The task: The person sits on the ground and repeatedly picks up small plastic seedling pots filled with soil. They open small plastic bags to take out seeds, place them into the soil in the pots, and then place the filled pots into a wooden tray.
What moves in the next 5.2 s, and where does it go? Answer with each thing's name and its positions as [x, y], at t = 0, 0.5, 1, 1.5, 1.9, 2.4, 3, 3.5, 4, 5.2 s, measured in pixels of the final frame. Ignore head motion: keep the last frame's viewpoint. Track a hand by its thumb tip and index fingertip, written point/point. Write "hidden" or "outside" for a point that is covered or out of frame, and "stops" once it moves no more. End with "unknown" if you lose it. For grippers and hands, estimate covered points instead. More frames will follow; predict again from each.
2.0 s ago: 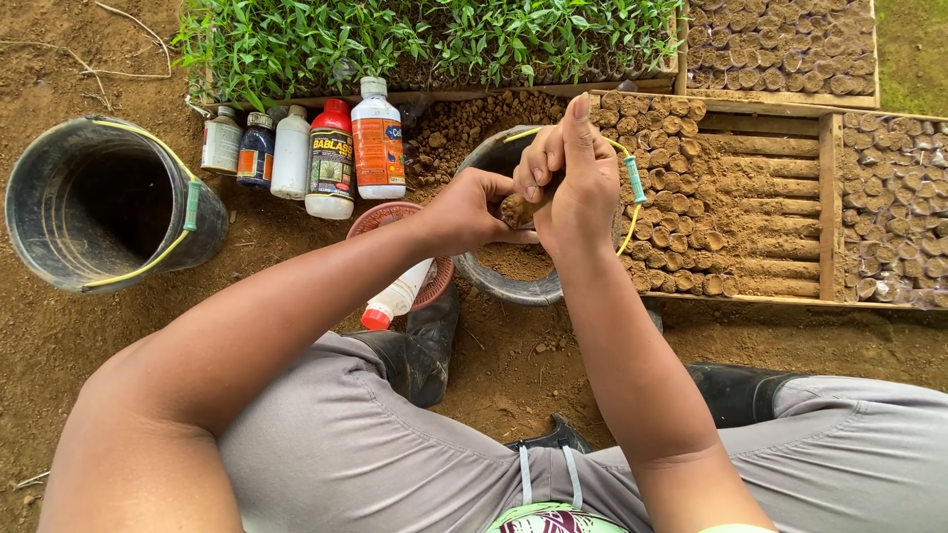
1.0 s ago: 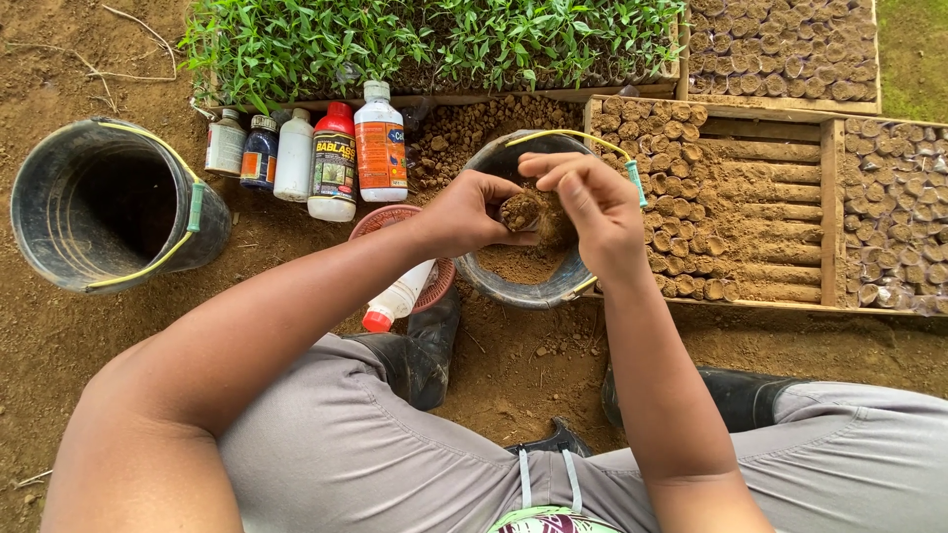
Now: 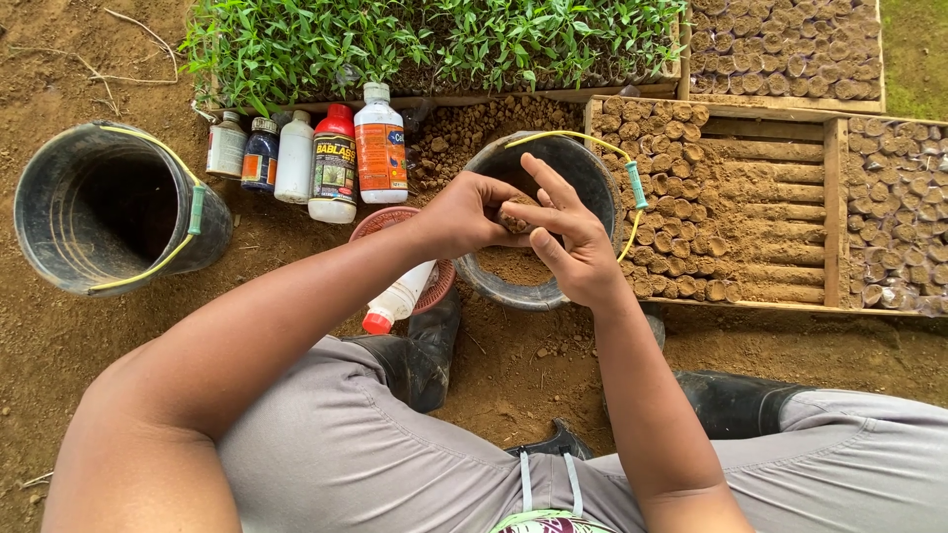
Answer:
left hand: [525, 243]/[536, 211] [527, 246]/[540, 208] [527, 246]/[540, 211] [526, 243]/[538, 210] [526, 245]/[536, 210] [530, 199]/[537, 202] [528, 209]/[536, 200] [525, 196]/[534, 202] [526, 258]/[536, 213] [528, 229]/[531, 215]
right hand: [530, 230]/[505, 204] [528, 231]/[508, 198] [532, 226]/[510, 194] [524, 236]/[499, 209] [536, 237]/[507, 209] [546, 219]/[543, 211] [512, 275]/[512, 271] [557, 216]/[549, 224] [668, 151]/[631, 186] [598, 209]/[581, 237]

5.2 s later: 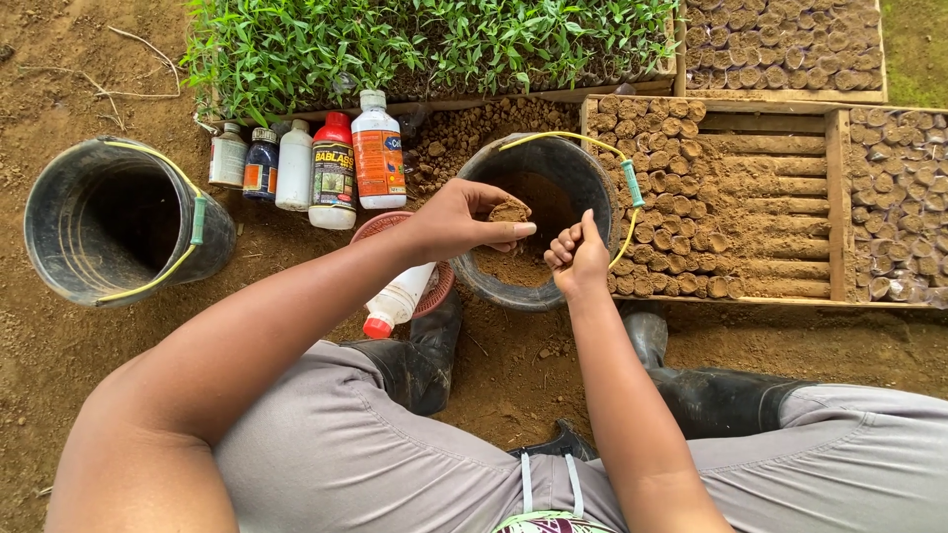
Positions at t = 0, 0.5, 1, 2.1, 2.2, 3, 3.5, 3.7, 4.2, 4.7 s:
left hand: [524, 231]/[526, 217] [514, 197]/[525, 215] [523, 216]/[533, 214] [526, 217]/[530, 211] [526, 216]/[530, 210] [523, 212]/[528, 211] [516, 199]/[526, 208] [519, 206]/[526, 212] [513, 180]/[526, 211] [509, 200]/[518, 212]

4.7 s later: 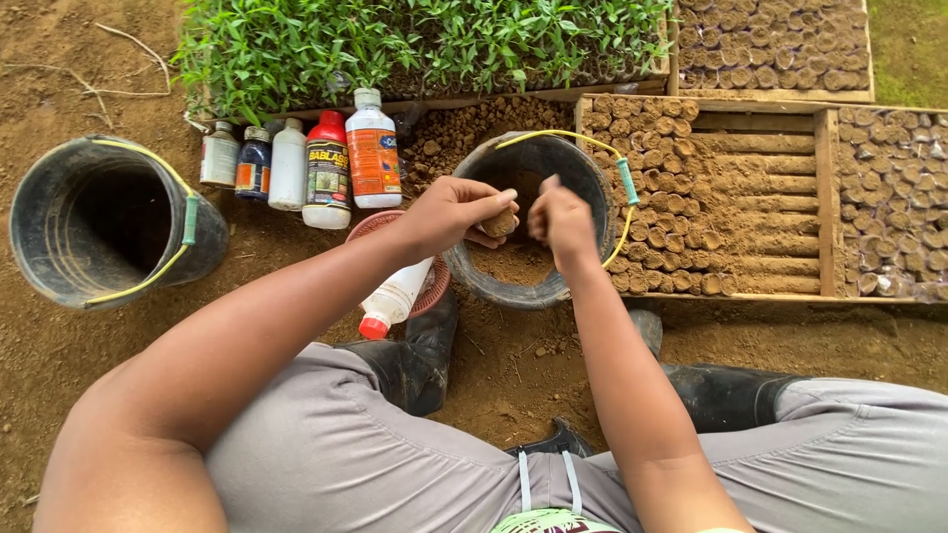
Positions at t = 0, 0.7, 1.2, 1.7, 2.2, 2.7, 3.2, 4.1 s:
small soil-filled plastic seedling pot: [499, 221] [495, 231] [617, 205] [711, 217] [701, 215] hidden hidden hidden
left hand: [505, 199]/[514, 211] [487, 157]/[504, 177] [504, 272]/[494, 246] [505, 264]/[494, 239] [501, 266]/[491, 244] [500, 263]/[490, 238] [481, 235]/[462, 195] [465, 232]/[458, 193]
right hand: [545, 190]/[534, 213] [494, 253]/[494, 222] [602, 218]/[608, 194] [693, 215]/[706, 207] [690, 206]/[691, 205] [708, 189]/[708, 187] [515, 221]/[519, 203] [522, 220]/[526, 210]

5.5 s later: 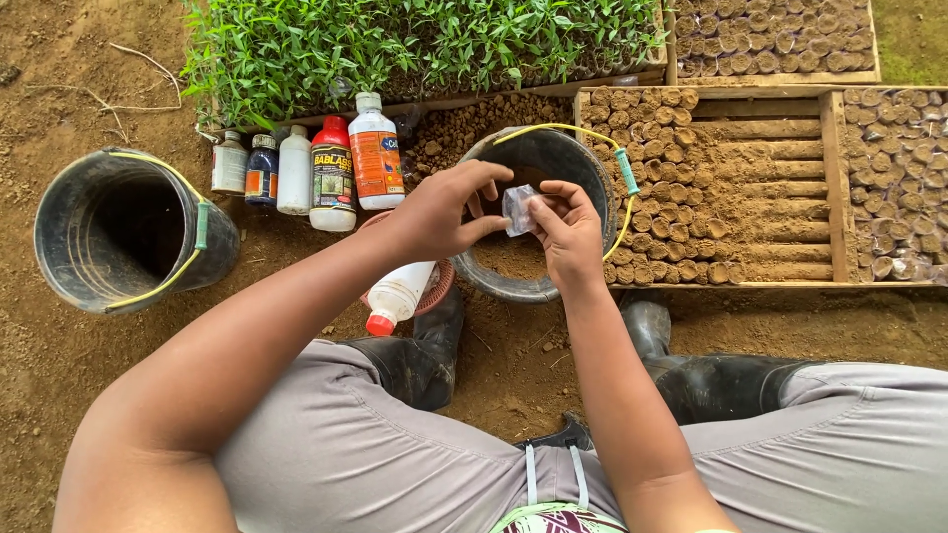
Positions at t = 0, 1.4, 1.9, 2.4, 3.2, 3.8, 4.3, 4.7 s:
small clear plastic seedling bag: [520, 209] [523, 206] [516, 205] [479, 191] stops
left hand: [501, 222]/[511, 179] [503, 261]/[519, 220] [496, 260]/[511, 221] [467, 257]/[473, 207] [473, 260]/[472, 209] [470, 256]/[471, 204] [473, 258]/[471, 210] [472, 260]/[470, 212]
right hand: [535, 202]/[545, 186] [539, 199]/[545, 192] [535, 199]/[540, 193] [511, 255]/[503, 246] [516, 248]/[535, 234] [477, 259]/[481, 260] [502, 247]/[510, 231] [505, 258]/[517, 245]

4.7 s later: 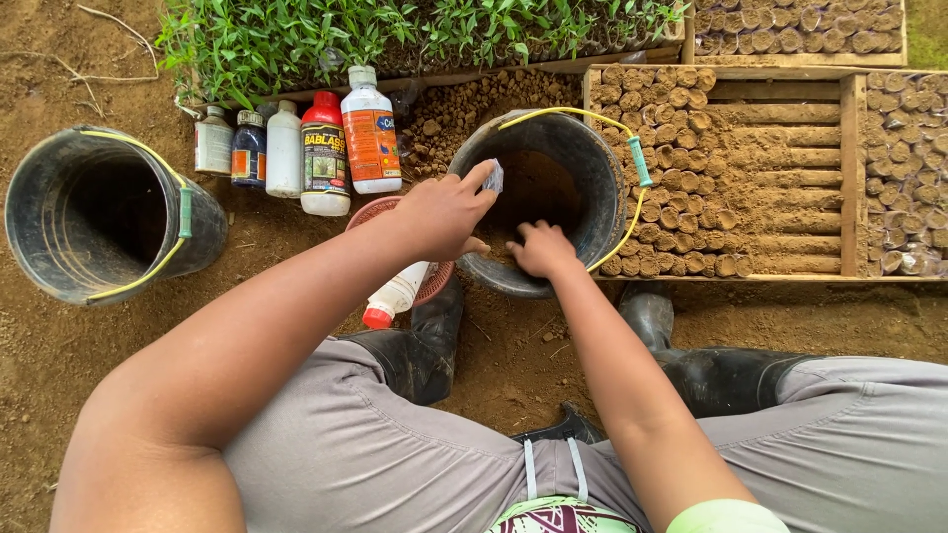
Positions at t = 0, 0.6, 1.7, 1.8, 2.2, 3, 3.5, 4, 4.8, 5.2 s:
small clear plastic seedling bag: [490, 179] [496, 192] [504, 202] [504, 204] [503, 201] [505, 204] [503, 203] [506, 203] [532, 202] [534, 193]
left hand: [480, 248]/[479, 198] [478, 256]/[491, 207] [483, 262]/[499, 217] [483, 262]/[500, 218] [479, 261]/[499, 215] [480, 260]/[500, 215] [481, 259]/[507, 211] [480, 255]/[501, 210] [516, 244]/[522, 216] [541, 231]/[546, 155]
right hand: [511, 246]/[523, 232] [525, 209]/[520, 215] [577, 131]/[536, 166] [577, 134]/[537, 160] [509, 253]/[513, 238] [583, 133]/[559, 168] [553, 134]/[525, 179] [512, 199]/[502, 195] [542, 193]/[527, 177] [554, 192]/[543, 176]

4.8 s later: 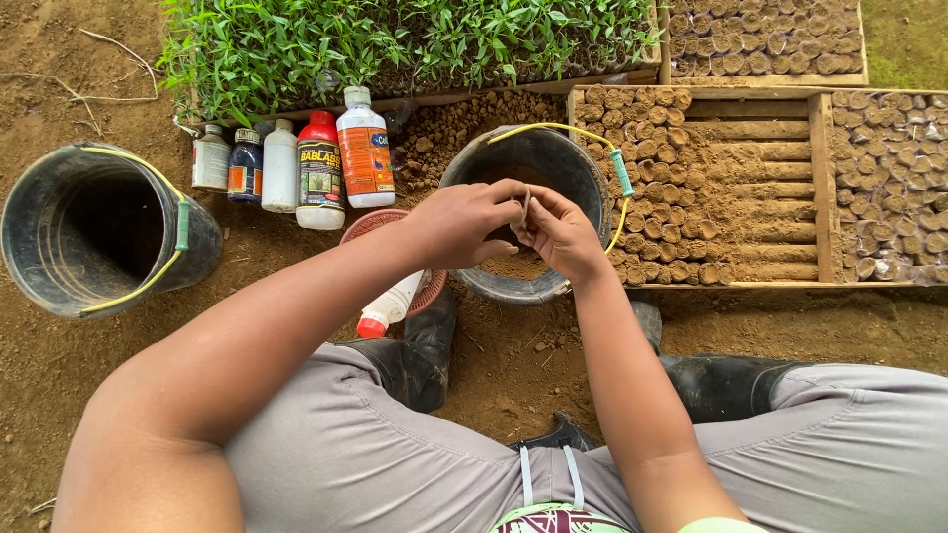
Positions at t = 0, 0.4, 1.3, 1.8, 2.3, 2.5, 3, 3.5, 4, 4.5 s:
small clear plastic seedling bag: [523, 209] [525, 200] [509, 195] [510, 209] stops
left hand: [508, 249]/[514, 222] [532, 236]/[536, 163] [510, 217]/[519, 193] [523, 240]/[528, 209] [513, 233]/[528, 203] stops
right hand: [532, 201]/[518, 185] [544, 199]/[534, 184] [516, 210]/[519, 180] [519, 219]/[521, 216] [507, 234]/[506, 206] [505, 235]/[503, 207] [507, 231]/[514, 222] [502, 234]/[508, 213] [501, 241]/[503, 213] [506, 232]/[510, 208]

